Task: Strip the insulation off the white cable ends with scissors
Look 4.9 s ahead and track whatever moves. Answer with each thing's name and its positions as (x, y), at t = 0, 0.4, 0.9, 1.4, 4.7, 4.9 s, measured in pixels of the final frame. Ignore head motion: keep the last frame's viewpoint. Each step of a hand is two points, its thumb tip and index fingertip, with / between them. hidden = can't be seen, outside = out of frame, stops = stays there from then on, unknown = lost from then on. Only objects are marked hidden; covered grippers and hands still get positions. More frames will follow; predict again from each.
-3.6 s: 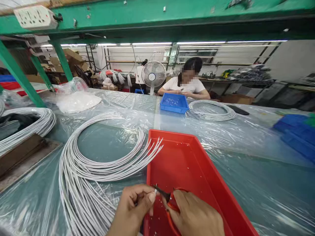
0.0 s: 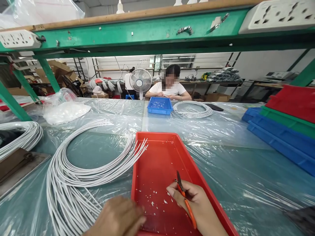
orange-handled scissors: (183, 193) (184, 195) (176, 186) (170, 208) hidden (168, 201)
white cable: hidden hidden (146, 186) (138, 187) (131, 178) (132, 177)
right hand: (166, 185)/(170, 196) (169, 188)/(173, 198) (161, 180)/(165, 188) (168, 196)/(161, 197) unknown

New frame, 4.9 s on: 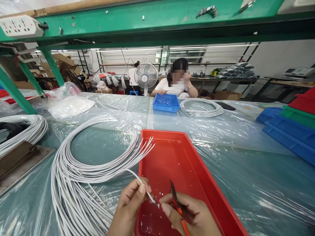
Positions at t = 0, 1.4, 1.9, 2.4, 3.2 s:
orange-handled scissors: (179, 208) hidden hidden (172, 204) hidden
white cable: (139, 179) (135, 181) (137, 182) (138, 181) (140, 185)
left hand: (147, 183)/(150, 194) (149, 184)/(147, 200) (153, 186)/(149, 200) (151, 184)/(157, 201) (158, 190)/(164, 210)

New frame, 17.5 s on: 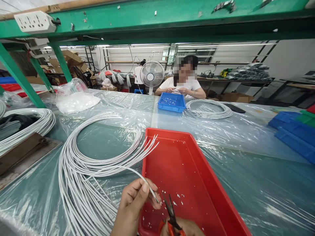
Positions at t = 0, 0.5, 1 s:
white cable: (141, 177) (138, 179) (150, 194)
left hand: (152, 181)/(158, 191) (152, 185)/(158, 195) (169, 206)/(171, 205)

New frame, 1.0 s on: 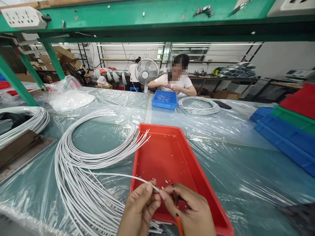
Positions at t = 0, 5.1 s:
white cable: (139, 179) (138, 159)
left hand: (154, 186)/(156, 186) (147, 164)/(154, 168)

